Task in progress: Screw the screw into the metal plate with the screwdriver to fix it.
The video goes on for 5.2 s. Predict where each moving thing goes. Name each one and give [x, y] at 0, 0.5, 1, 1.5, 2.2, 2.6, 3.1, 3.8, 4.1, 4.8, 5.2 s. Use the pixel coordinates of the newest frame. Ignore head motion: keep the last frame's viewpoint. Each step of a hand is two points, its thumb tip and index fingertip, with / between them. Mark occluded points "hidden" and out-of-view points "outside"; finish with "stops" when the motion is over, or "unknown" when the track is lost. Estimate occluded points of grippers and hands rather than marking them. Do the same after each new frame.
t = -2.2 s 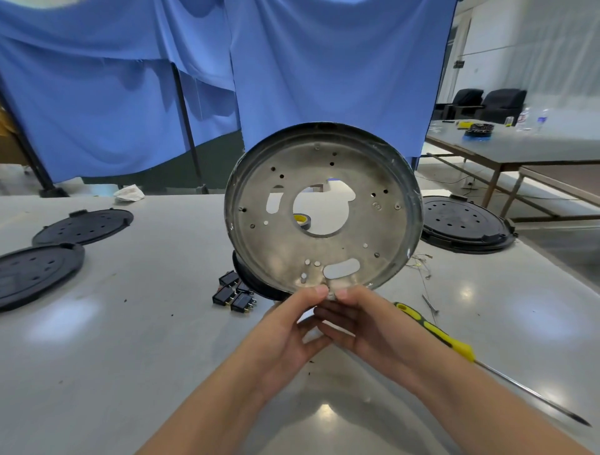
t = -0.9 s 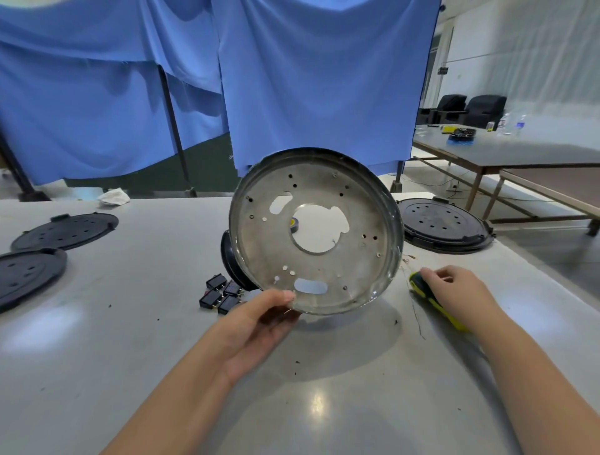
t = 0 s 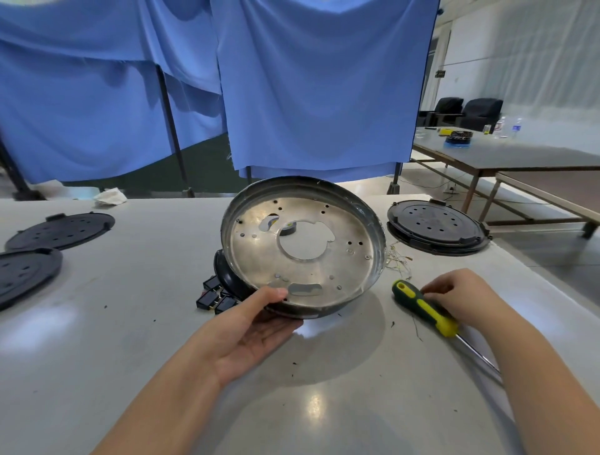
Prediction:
round metal plate with black rim: [303, 246] [315, 249] [316, 249] [329, 255] [333, 254] [336, 255] [336, 255] [335, 257] [328, 255] [328, 257] [344, 270]
green and yellow screwdriver: [447, 327] [447, 327] [447, 327] [447, 327] [447, 327] [447, 327] [447, 327] [447, 327] [447, 327] [460, 250] [336, 215]
small silver screw: hidden [412, 275] [356, 257] [307, 307] hidden hidden hidden [297, 308] [290, 307] [296, 307] [300, 313]
left hand: [290, 299]/[294, 297] [295, 304]/[300, 302] [295, 310]/[305, 306] [302, 313]/[310, 309] [306, 318]/[317, 312] [306, 321]/[317, 313] [307, 324]/[318, 316] [301, 310]/[306, 307] [295, 306]/[299, 303] [298, 309]/[306, 306] [305, 313]/[311, 313]
right hand: [424, 296]/[419, 295] [416, 274]/[418, 276] [367, 263]/[360, 254] [312, 311]/[310, 306] [305, 310]/[295, 313] [311, 314]/[294, 314] [304, 317]/[301, 315] [375, 260]/[377, 262] [422, 300]/[437, 301] [428, 210]/[435, 203] [336, 182]/[328, 179]

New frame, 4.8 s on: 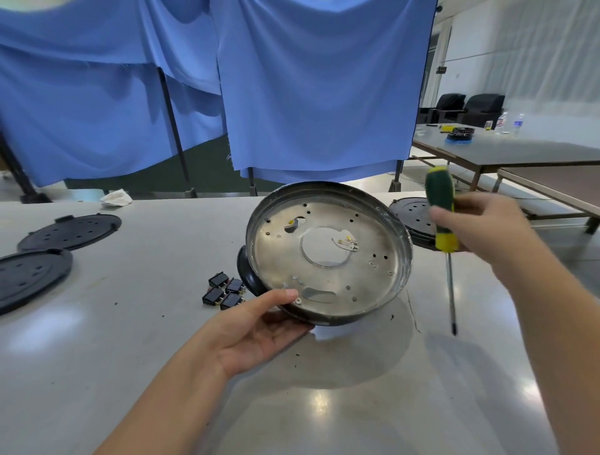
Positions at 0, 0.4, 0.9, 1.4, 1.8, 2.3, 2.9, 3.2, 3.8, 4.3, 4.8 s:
round metal plate with black rim: [328, 252] [344, 265] [344, 263] [343, 263] [346, 264] [342, 268] [342, 270] [342, 269] [345, 268] [344, 272] [344, 267]
green and yellow screwdriver: [446, 241] [331, 211] [324, 207] [315, 213] [311, 217] [311, 224] [314, 218] [314, 223] [306, 221] [317, 216] [302, 197]
left hand: [300, 303]/[308, 300] [306, 306]/[313, 307] [305, 293]/[310, 301] [302, 290]/[306, 300] [301, 290]/[303, 303] [300, 290]/[304, 303] [300, 289]/[304, 303] [300, 289]/[305, 304] [299, 287]/[305, 303] [302, 286]/[307, 304] [305, 288]/[310, 309]
right hand: [424, 206]/[431, 200] [335, 180]/[327, 177] [335, 181]/[330, 170] [324, 186]/[321, 173] [323, 198]/[310, 172] [288, 210]/[302, 192] [279, 227]/[305, 220] [288, 204]/[308, 211] [309, 220]/[301, 194] [279, 205]/[303, 205] [305, 171]/[382, 114]

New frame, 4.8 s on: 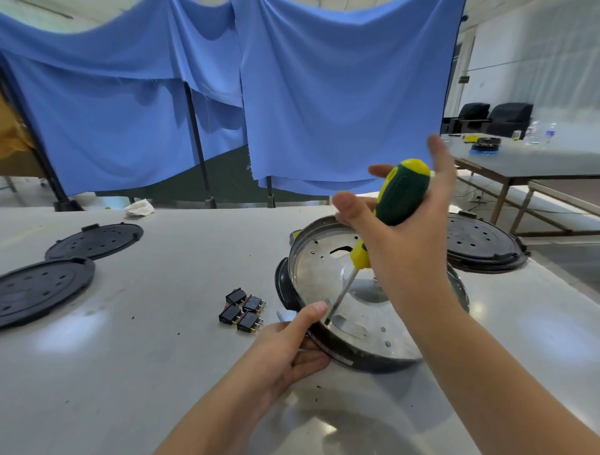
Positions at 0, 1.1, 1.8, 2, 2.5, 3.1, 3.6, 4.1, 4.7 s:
green and yellow screwdriver: [363, 254] [335, 254] [327, 250] [330, 248] [330, 254] [335, 249] [329, 255] [339, 252] [326, 255]
right hand: [335, 192]/[420, 130] [320, 167]/[334, 184] [307, 173]/[330, 179] [305, 167]/[330, 179] [308, 172]/[311, 178] [311, 173]/[322, 180] [299, 181]/[312, 175] [299, 178]/[335, 168] [298, 179]/[313, 185]

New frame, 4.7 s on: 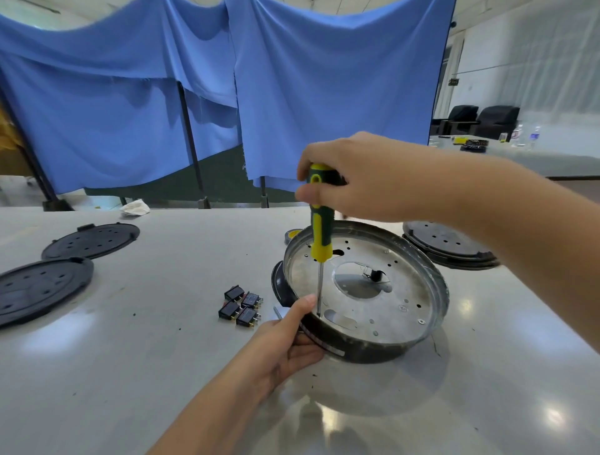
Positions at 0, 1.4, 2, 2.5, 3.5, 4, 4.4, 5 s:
right hand: [296, 183]/[309, 187] [286, 199]/[324, 188] [313, 166]/[302, 177] [325, 173]/[297, 171] [323, 178]/[296, 173] [299, 170]/[336, 183] [315, 143]/[328, 178] [314, 176]/[310, 173]

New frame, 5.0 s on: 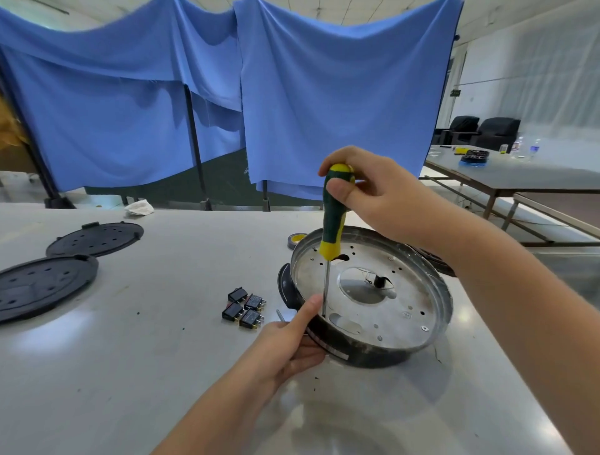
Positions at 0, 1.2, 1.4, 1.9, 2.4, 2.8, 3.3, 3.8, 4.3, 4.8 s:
round metal plate with black rim: [368, 295] [367, 295] [367, 295] [363, 286] [370, 311] [368, 310] [386, 316] [403, 315] [404, 316] [394, 334]
green and yellow screwdriver: [330, 250] [345, 254] [352, 257] [452, 261] [506, 268] [471, 273] [456, 264] [467, 268] [468, 268] [454, 264]
small silver screw: [324, 317] [325, 318] [325, 318] [302, 308] [283, 309] [281, 308] [305, 323] [327, 319] [327, 318] [317, 359]
left hand: [324, 302]/[328, 329] [319, 300]/[326, 331] [322, 301]/[329, 329] [302, 291]/[313, 315] [283, 279]/[303, 295] [280, 276]/[300, 294] [280, 272]/[307, 327] [273, 312]/[281, 309] [290, 317]/[293, 316] [281, 321]/[301, 323]
right hand: [323, 182]/[319, 180] [321, 180]/[363, 179] [330, 188]/[376, 198] [443, 186]/[448, 206] [450, 207]/[459, 219] [418, 265]/[441, 264] [426, 261]/[446, 267] [440, 268]/[458, 273] [441, 268]/[460, 272] [421, 264]/[438, 268]

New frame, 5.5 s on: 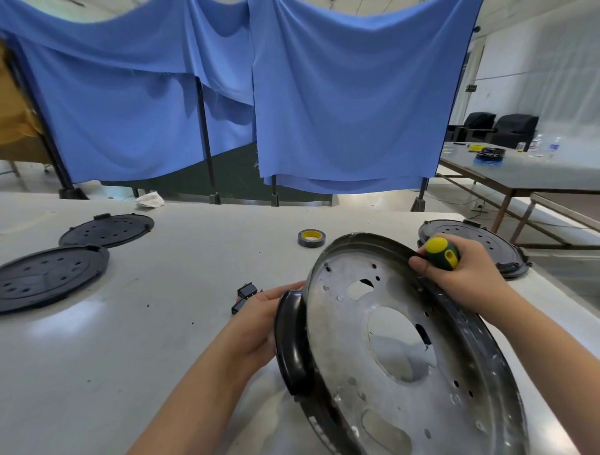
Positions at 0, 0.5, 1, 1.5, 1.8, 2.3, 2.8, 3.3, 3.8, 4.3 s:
round metal plate with black rim: [405, 349] [407, 350] [404, 347] [404, 362] [395, 359] [312, 283] [278, 254] [255, 248] [297, 263] [379, 336]
green and yellow screwdriver: [444, 255] [441, 256] [442, 254] [418, 264] [426, 259] [447, 297] [467, 331] [467, 331] [467, 331] hidden
small silver screw: [355, 432] [350, 422] [345, 412] [351, 431] [337, 431] [280, 345] hidden hidden hidden [350, 400]
small silver screw: [293, 320] [293, 320] [293, 320] [293, 320] [293, 320] [293, 320] [293, 320] [285, 315] [309, 359] [343, 302]
left hand: [306, 308]/[308, 315] [313, 313]/[314, 317] [290, 268]/[308, 297] [318, 296]/[318, 334] [313, 305]/[306, 324] [236, 256]/[251, 264] [216, 251]/[239, 258] [202, 252]/[221, 262] [238, 254]/[264, 260] [304, 282]/[322, 303]
right hand: [408, 261]/[417, 259] [406, 263]/[416, 260] [409, 261]/[419, 259] [391, 276]/[406, 274] [393, 272]/[403, 267] [409, 283]/[416, 293] [372, 303]/[376, 287] [291, 309]/[295, 312] [314, 352]/[320, 354] [335, 289]/[339, 295]

